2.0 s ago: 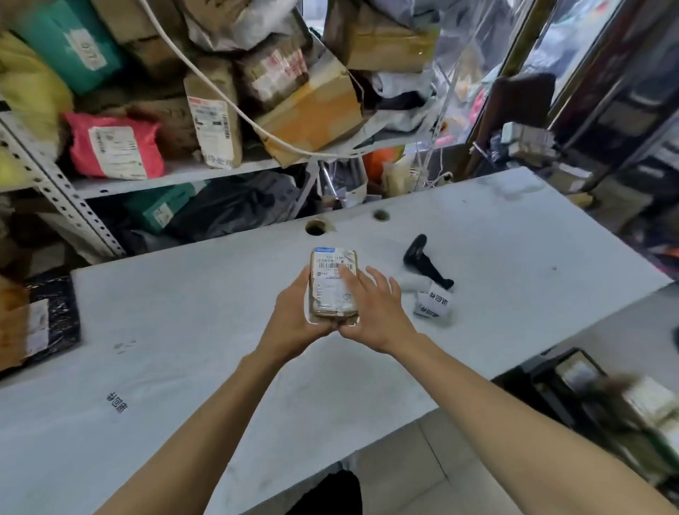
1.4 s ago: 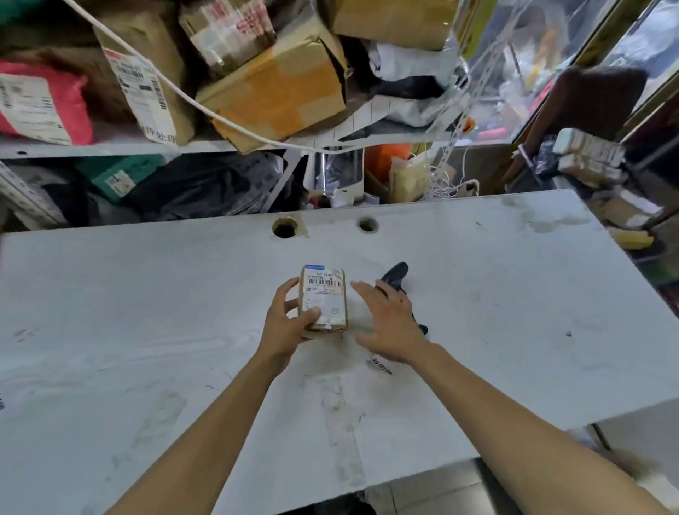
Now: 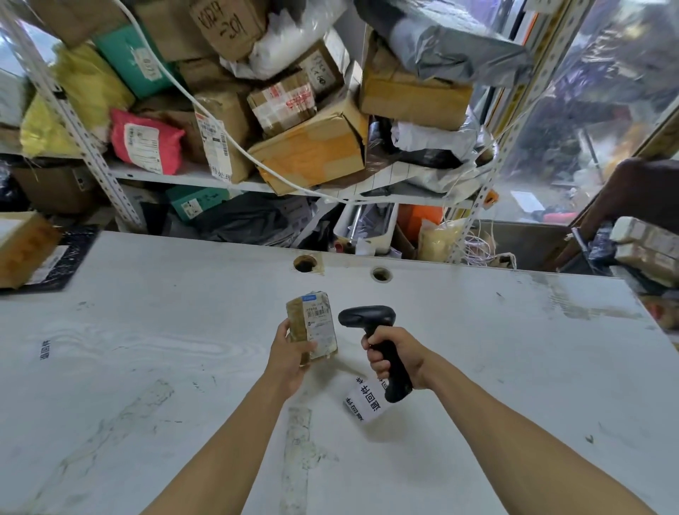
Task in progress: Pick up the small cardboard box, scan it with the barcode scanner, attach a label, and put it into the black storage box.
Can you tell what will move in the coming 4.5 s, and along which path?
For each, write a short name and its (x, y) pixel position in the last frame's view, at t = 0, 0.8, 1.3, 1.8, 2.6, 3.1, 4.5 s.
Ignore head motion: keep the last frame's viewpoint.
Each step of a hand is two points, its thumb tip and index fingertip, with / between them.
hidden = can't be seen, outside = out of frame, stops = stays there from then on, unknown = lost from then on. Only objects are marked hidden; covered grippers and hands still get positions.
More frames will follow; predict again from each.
small taped cardboard box: (312, 326) (292, 359) stops
white printed label sticker: hidden hidden hidden hidden (381, 380) (379, 357) (295, 378)
left hand: (316, 352)/(305, 320) (279, 368)/(277, 352) (373, 387)/(369, 369) (369, 380)/(373, 371) (360, 392)/(367, 365) (358, 374)/(362, 376) (292, 365)/(271, 357)
right hand: (368, 345)/(370, 348) (393, 358)/(398, 340) (395, 387)/(393, 379) (373, 378)/(376, 379) (391, 379)/(388, 383) (390, 356)/(392, 362) (302, 366)/(317, 381)

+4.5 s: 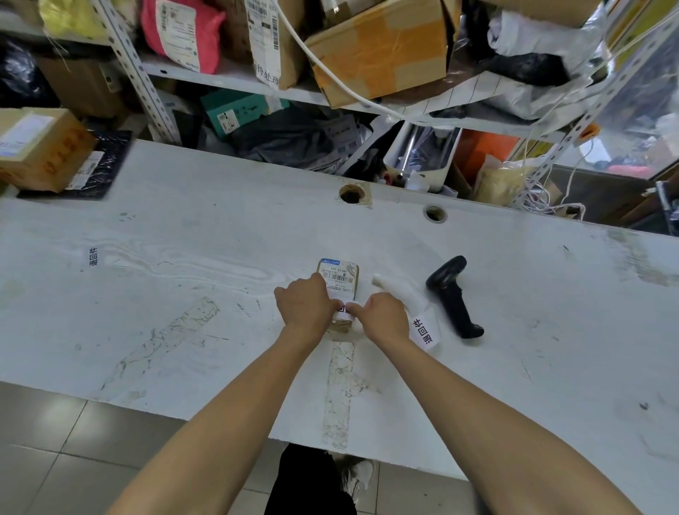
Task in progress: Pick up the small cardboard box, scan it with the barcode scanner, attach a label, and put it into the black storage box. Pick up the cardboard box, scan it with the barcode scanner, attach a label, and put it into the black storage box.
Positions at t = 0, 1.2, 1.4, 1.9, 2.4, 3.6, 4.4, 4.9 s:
small taped cardboard box: (337, 289) (431, 288) (602, 375) outside outside outside outside hidden
white printed label sticker: (343, 312) (432, 314) (619, 425) outside outside outside outside hidden
left hand: (340, 298)/(318, 288) (412, 322)/(431, 230) (539, 390)/(605, 295) outside outside outside outside outside
right hand: (350, 301)/(366, 317) (413, 326)/(483, 264) (539, 397)/(668, 356) outside outside outside outside outside

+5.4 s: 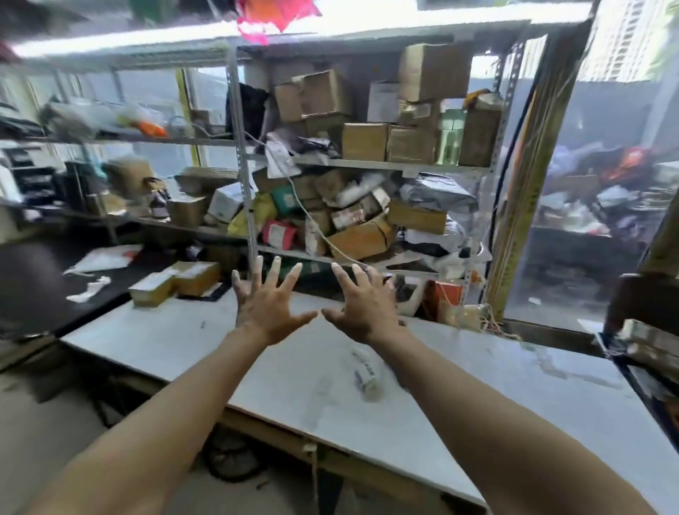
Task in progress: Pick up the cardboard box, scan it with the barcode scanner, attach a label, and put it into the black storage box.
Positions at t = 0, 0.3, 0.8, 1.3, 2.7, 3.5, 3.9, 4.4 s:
brown cardboard box with shipping label: (196, 277) (196, 277) (196, 277) (196, 277) (198, 272) (238, 277) (280, 287) (320, 300)
left hand: (319, 306)/(297, 259) (226, 295)/(204, 256) (173, 254)/(155, 225) (129, 242)/(116, 219) (182, 280)/(190, 260) (223, 278)/(230, 264) (272, 278)/(277, 275) (319, 278)/(324, 280)
right hand: (322, 307)/(336, 261) (237, 294)/(250, 253) (181, 255)/(192, 225) (141, 247)/(153, 225) (182, 283)/(204, 263) (216, 287)/(247, 267) (264, 294)/(294, 271) (314, 314)/(342, 284)

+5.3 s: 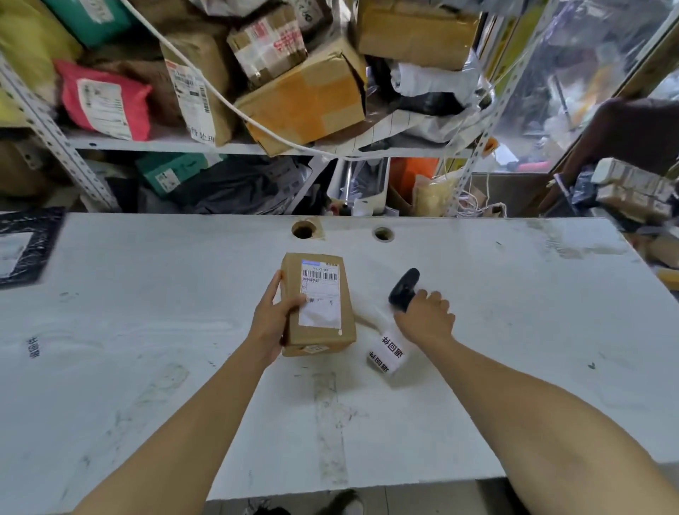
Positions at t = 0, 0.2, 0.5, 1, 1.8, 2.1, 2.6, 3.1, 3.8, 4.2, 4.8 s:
black barcode scanner: (407, 296) (408, 296) (409, 284) (337, 308) (353, 306) (376, 301) (422, 311) (430, 320) stops
roll of white labels: (388, 354) (388, 354) (388, 354) (388, 354) (388, 354) (388, 354) (388, 354) (388, 351) (392, 344) (395, 340) (393, 350)
brown cardboard box with shipping label: (317, 303) (315, 314) (310, 315) (272, 295) (274, 290) (287, 301) (300, 328) stops
left hand: (305, 299)/(286, 271) (302, 310)/(285, 282) (297, 314)/(274, 282) (272, 295)/(236, 258) (275, 291)/(243, 250) (272, 297)/(250, 268) (289, 317)/(265, 300) (384, 344)/(377, 324) (392, 352)/(397, 342) (396, 342)/(398, 334) (388, 347)/(387, 325)
right hand: (401, 313)/(420, 300) (400, 316)/(417, 303) (392, 287)/(399, 288) (316, 301)/(317, 308) (335, 295)/(334, 304) (359, 302)/(363, 301) (420, 331)/(427, 315) (403, 344)/(397, 340) (398, 348)/(394, 335) (397, 335)/(396, 333) (395, 338)/(394, 342)

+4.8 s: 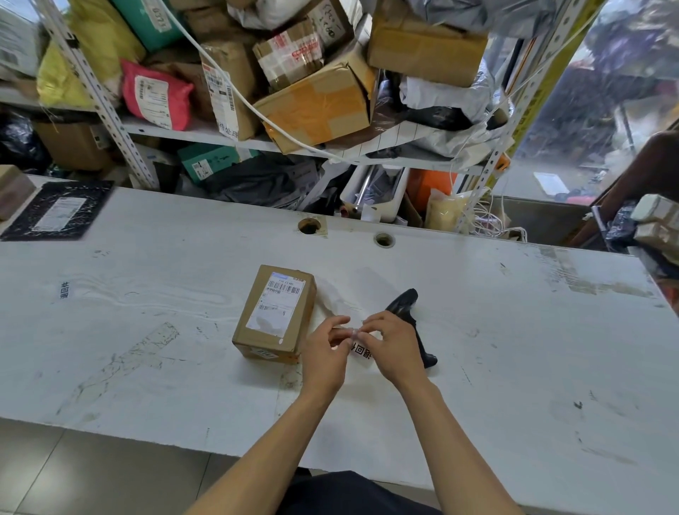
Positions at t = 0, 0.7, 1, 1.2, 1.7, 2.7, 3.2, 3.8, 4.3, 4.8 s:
roll of white labels: (362, 346) (341, 315) (355, 357) (355, 357) (355, 357) (355, 357) (355, 357) (355, 357) (355, 357) hidden
brown cardboard box with shipping label: (275, 312) (275, 312) (275, 312) (275, 312) (275, 312) (272, 309) (276, 309) (346, 287) outside outside
white printed label sticker: hidden (323, 309) (280, 313) (263, 297) (234, 311) (261, 344) (260, 338) (325, 327) outside outside
left hand: (349, 338)/(350, 317) (304, 300)/(318, 308) (271, 308)/(276, 308) (250, 296)/(255, 297) (220, 300)/(213, 279) (250, 328)/(241, 330) (246, 348)/(262, 285) (318, 335)/(314, 251) outside outside
right hand: (357, 330)/(356, 335) (319, 314)/(343, 281) (271, 329)/(303, 289) (261, 314)/(269, 317) (235, 321)/(240, 324) (261, 333)/(279, 334) (272, 365)/(286, 294) (343, 343)/(370, 276) outside outside

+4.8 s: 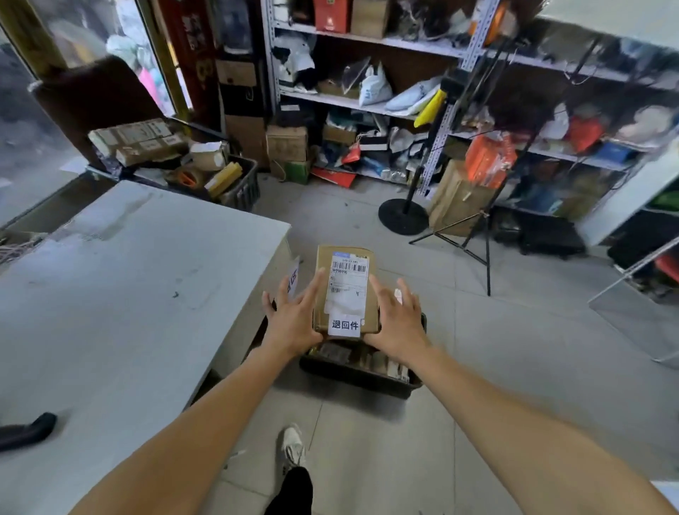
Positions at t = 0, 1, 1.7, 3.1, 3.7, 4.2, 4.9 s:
brown cardboard box with shipping label: (346, 292) (375, 258) (372, 291) hidden hidden hidden hidden
white printed label sticker: (345, 325) (373, 269) (369, 303) hidden hidden hidden hidden
left hand: (330, 329)/(316, 262) (368, 273)/(359, 231) (367, 305)/(360, 276) outside unknown
right hand: (353, 330)/(374, 273) (377, 276)/(392, 245) (374, 309)/(386, 283) outside unknown

